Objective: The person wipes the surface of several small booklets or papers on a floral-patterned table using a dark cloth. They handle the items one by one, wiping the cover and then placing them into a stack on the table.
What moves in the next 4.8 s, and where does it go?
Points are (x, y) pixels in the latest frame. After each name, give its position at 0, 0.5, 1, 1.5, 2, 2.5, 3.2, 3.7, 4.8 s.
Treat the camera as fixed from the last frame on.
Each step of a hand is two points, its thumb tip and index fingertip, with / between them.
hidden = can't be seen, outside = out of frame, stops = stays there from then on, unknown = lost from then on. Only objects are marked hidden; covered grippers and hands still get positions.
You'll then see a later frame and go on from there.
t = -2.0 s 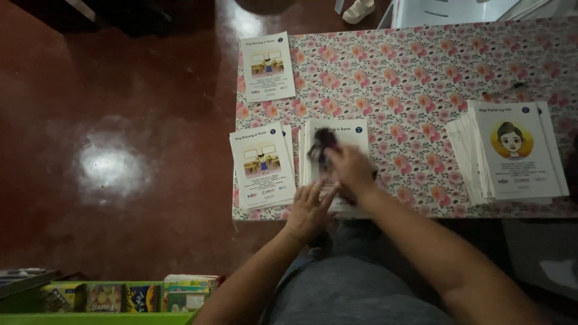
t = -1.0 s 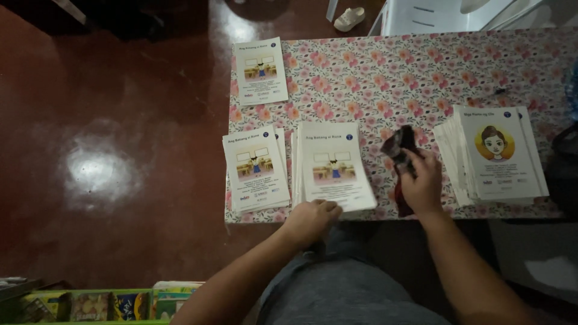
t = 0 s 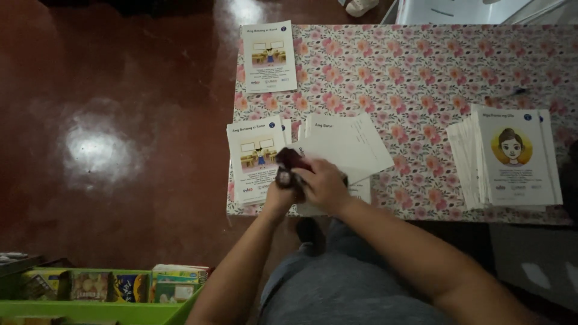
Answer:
dark cloth: (291, 168) (365, 116) (331, 144) (302, 161) (317, 122) (338, 119) (338, 192) (362, 158) (401, 169)
white booklet with classroom picture: (341, 155) (323, 159) (256, 147) (259, 165) stops
white booklet with classroom picture: (341, 185) (341, 185) (341, 185) (341, 185) (341, 185) (341, 185) (341, 185) (341, 185) (345, 170)
left hand: (298, 188)/(298, 185) (289, 176)/(287, 173) (250, 177)/(256, 172) (326, 213)/(326, 211) (326, 211)/(329, 208) (327, 209)/(328, 207) (325, 205)/(319, 192) (326, 207)/(328, 199) (341, 211)/(339, 196)
right hand: (309, 182)/(298, 165) (366, 129)/(368, 115) (346, 162)/(335, 143) (319, 178)/(309, 160) (327, 140)/(325, 133) (347, 142)/(342, 124) (360, 213)/(346, 196) (378, 177)/(369, 162) (401, 192)/(403, 174)

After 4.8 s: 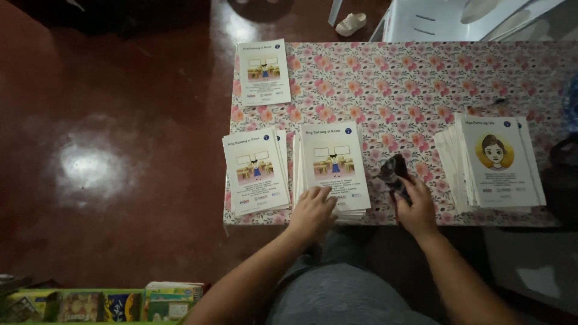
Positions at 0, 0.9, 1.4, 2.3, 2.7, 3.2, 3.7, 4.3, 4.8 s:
dark cloth: (395, 175) (426, 143) (288, 185) (359, 132) (330, 153) (323, 154) stops
white booklet with classroom picture: (335, 167) (343, 155) (327, 163) (321, 166) (242, 134) (260, 168) (255, 171) (254, 167) (261, 169)
left hand: (338, 216)/(335, 201) (301, 178)/(296, 174) (296, 195)/(292, 189) (290, 192)/(287, 187) (241, 173)/(242, 160) (261, 212)/(266, 205) (265, 205)/(269, 197) (250, 198)/(254, 208) (242, 196)/(251, 194)
right hand: (396, 198)/(397, 180) (414, 157)/(423, 145) (308, 199)/(293, 186) (364, 151)/(360, 133) (345, 173)/(334, 154) (337, 174)/(325, 156) (334, 171)/(325, 154) stops

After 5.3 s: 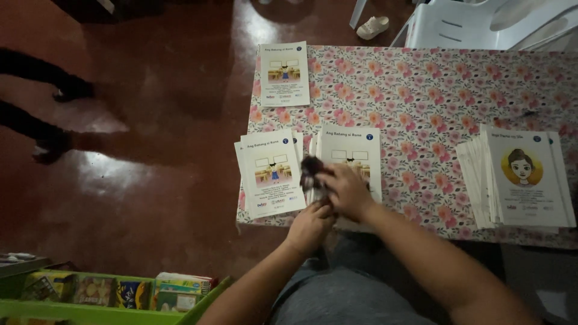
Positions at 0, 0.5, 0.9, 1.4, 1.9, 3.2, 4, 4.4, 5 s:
dark cloth: (312, 173) (340, 138) (359, 181) (403, 158) (418, 128) (370, 135) (347, 149) (326, 160) (356, 119)
white booklet with classroom picture: (350, 170) (350, 170) (350, 170) (356, 187) (343, 168) (337, 171) (269, 171) stops
left hand: (336, 224)/(337, 218) (335, 216)/(333, 216) (338, 217)/(335, 215) (348, 227)/(354, 222) (310, 181)/(304, 179) (311, 193)/(306, 184) (273, 211)/(278, 201) (340, 222)/(340, 215) (341, 219)/(338, 219)
right hand: (330, 188)/(317, 173) (350, 160)/(348, 145) (372, 204)/(362, 186) (399, 172)/(406, 161) (410, 143)/(422, 133) (371, 152)/(371, 138) (355, 169)/(348, 149) (342, 181)/(332, 163) (360, 136)/(357, 129)

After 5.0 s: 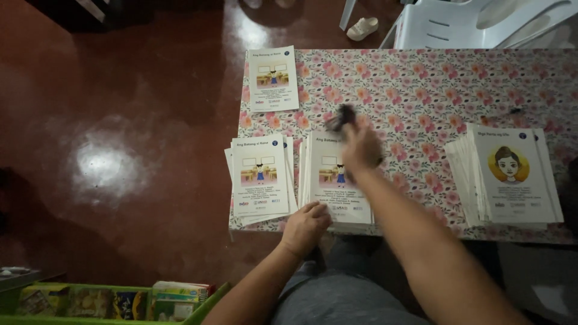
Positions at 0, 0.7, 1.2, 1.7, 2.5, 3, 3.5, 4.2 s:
dark cloth: (342, 122) (314, 174) (372, 154) (299, 166) (369, 205) (427, 193) (387, 152) (384, 135)
white booklet with classroom picture: (340, 177) (340, 177) (340, 177) (340, 177) (340, 177) (357, 206) (337, 175) (329, 172)
left hand: (330, 222)/(327, 222) (330, 219)/(326, 220) (329, 222)/(323, 222) (345, 163)/(346, 161) (344, 175)/(347, 169) (347, 251)/(353, 231) (301, 189)/(295, 183) (295, 191)/(294, 186)
right hand: (347, 138)/(344, 132) (329, 195)/(318, 177) (380, 175)/(375, 158) (323, 197)/(326, 187) (381, 227)/(375, 214) (426, 215)/(433, 197) (384, 169)/(390, 153) (380, 151)/(385, 139)

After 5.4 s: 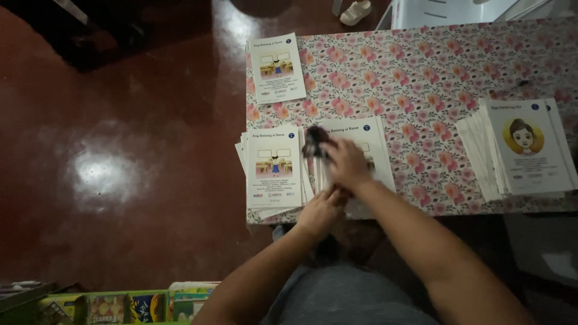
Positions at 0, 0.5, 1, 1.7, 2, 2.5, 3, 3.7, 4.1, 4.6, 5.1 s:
dark cloth: (316, 143) (340, 142) (346, 197) (446, 162) (494, 134) (328, 147) (407, 133) (354, 151) (327, 161) (373, 110) (350, 178)
white booklet with classroom picture: (356, 162) (356, 162) (356, 162) (394, 179) (405, 154) (366, 169) (363, 173) (278, 167) (285, 169) stops
left hand: (343, 214)/(345, 205) (340, 212)/(341, 197) (335, 207)/(341, 181) (358, 213)/(365, 208) (324, 161)/(321, 152) (319, 185)/(314, 180) (320, 185)/(317, 177) (285, 208)/(289, 200) (347, 210)/(347, 206) (349, 207)/(354, 200) (344, 205)/(341, 202)
right hand: (333, 160)/(323, 146) (349, 152)/(354, 149) (368, 215)/(356, 200) (443, 181)/(455, 168) (485, 154)/(500, 140) (336, 166)/(335, 151) (404, 146)/(411, 131) (366, 170)/(357, 153) (344, 177)/(334, 159) (378, 131)/(374, 117) (367, 202)/(359, 181)

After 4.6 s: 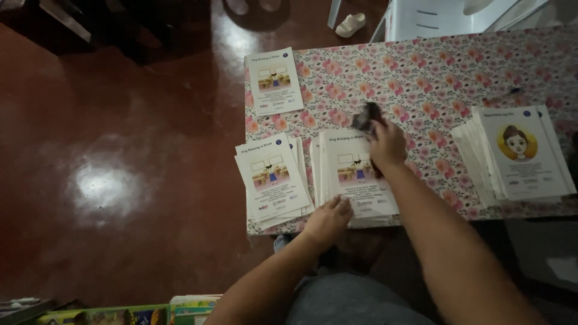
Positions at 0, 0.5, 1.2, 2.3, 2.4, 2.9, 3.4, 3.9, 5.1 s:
dark cloth: (368, 121) (346, 189) (461, 167) (359, 134) (376, 132) (418, 139) (395, 144) (308, 185) (433, 143)
white booklet with classroom picture: (359, 172) (359, 172) (370, 156) hidden hidden (353, 173) (353, 173) (356, 173) (360, 143)
white booklet with classroom picture: hidden hidden hidden (344, 176) (345, 175) (292, 157) (275, 172) stops
left hand: (347, 219)/(351, 211) (341, 217)/(339, 214) (330, 187)/(337, 176) (312, 196)/(303, 189) (311, 196)/(304, 190) (260, 189)/(255, 183) (273, 213)/(280, 204) (312, 201)/(311, 199) (322, 187)/(322, 187)
right hand: (373, 141)/(369, 128) (364, 212)/(355, 192) (456, 176)/(460, 176) (370, 154)/(366, 139) (383, 151)/(382, 134) (415, 151)/(422, 136) (393, 157)/(397, 143) (320, 199)/(312, 182) (431, 149)/(430, 148)

